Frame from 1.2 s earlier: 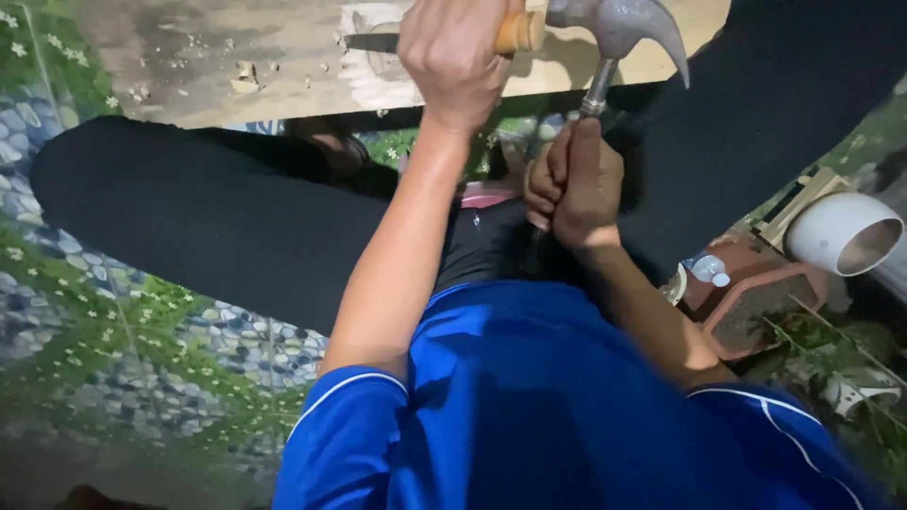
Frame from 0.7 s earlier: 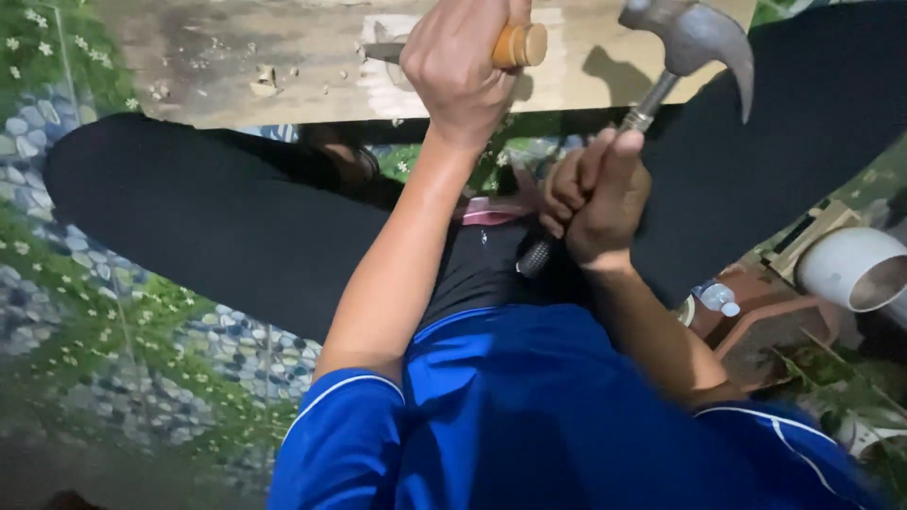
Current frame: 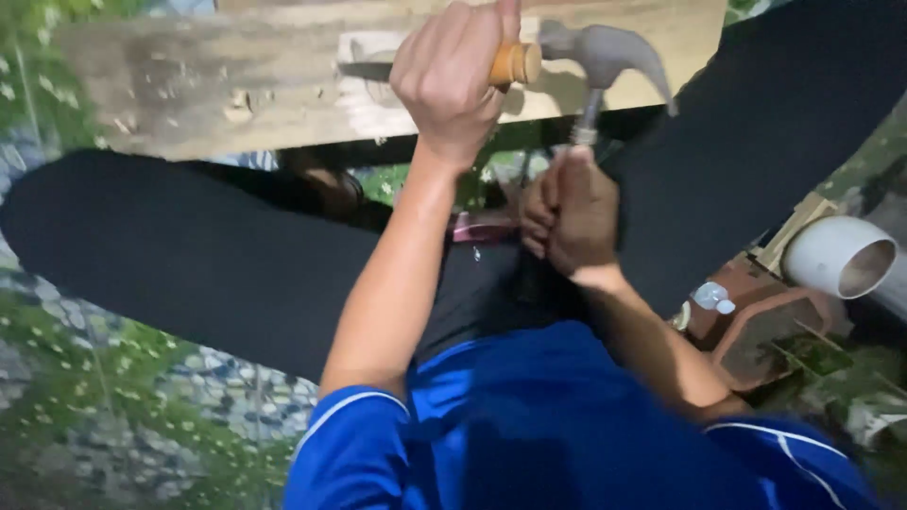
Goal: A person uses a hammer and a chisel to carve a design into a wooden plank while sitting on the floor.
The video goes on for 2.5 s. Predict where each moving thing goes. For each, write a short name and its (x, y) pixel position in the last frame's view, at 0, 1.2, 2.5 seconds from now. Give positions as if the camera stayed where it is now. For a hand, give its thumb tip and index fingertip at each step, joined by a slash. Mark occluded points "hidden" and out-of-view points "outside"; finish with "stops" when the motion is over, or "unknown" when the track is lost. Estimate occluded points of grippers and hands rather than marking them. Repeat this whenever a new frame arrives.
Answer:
metal claw hammer: (592, 108) (617, 140) (642, 125)
chisel with orange wooden handle: (442, 68) (439, 62) (440, 32)
left hand: (491, 17)/(490, 52) (477, 67)/(497, 11) (451, 28)/(475, 32)
right hand: (589, 140)/(563, 195) (606, 169)/(570, 219) (628, 167)/(586, 210)

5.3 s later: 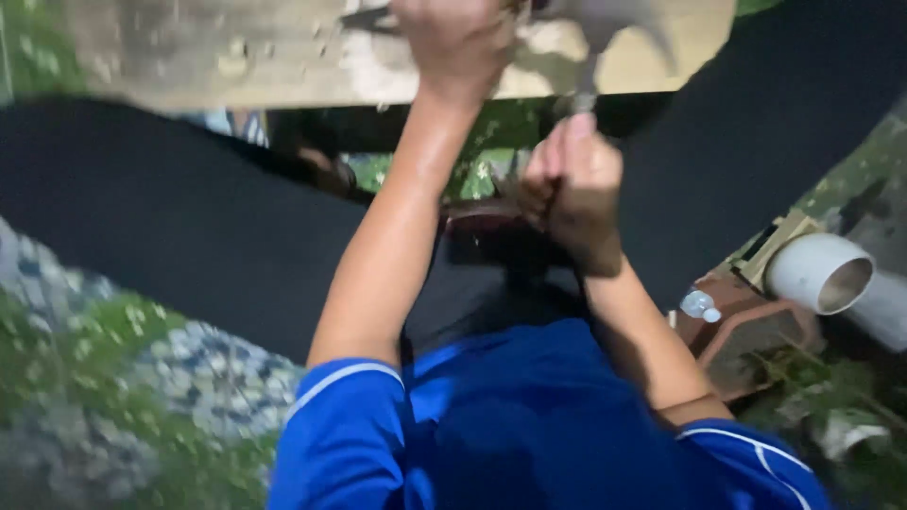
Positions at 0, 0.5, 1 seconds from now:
metal claw hammer: (588, 76) (627, 71) (626, 67)
right hand: (584, 113)/(554, 171) (620, 109)/(584, 166) (620, 109)/(582, 166)

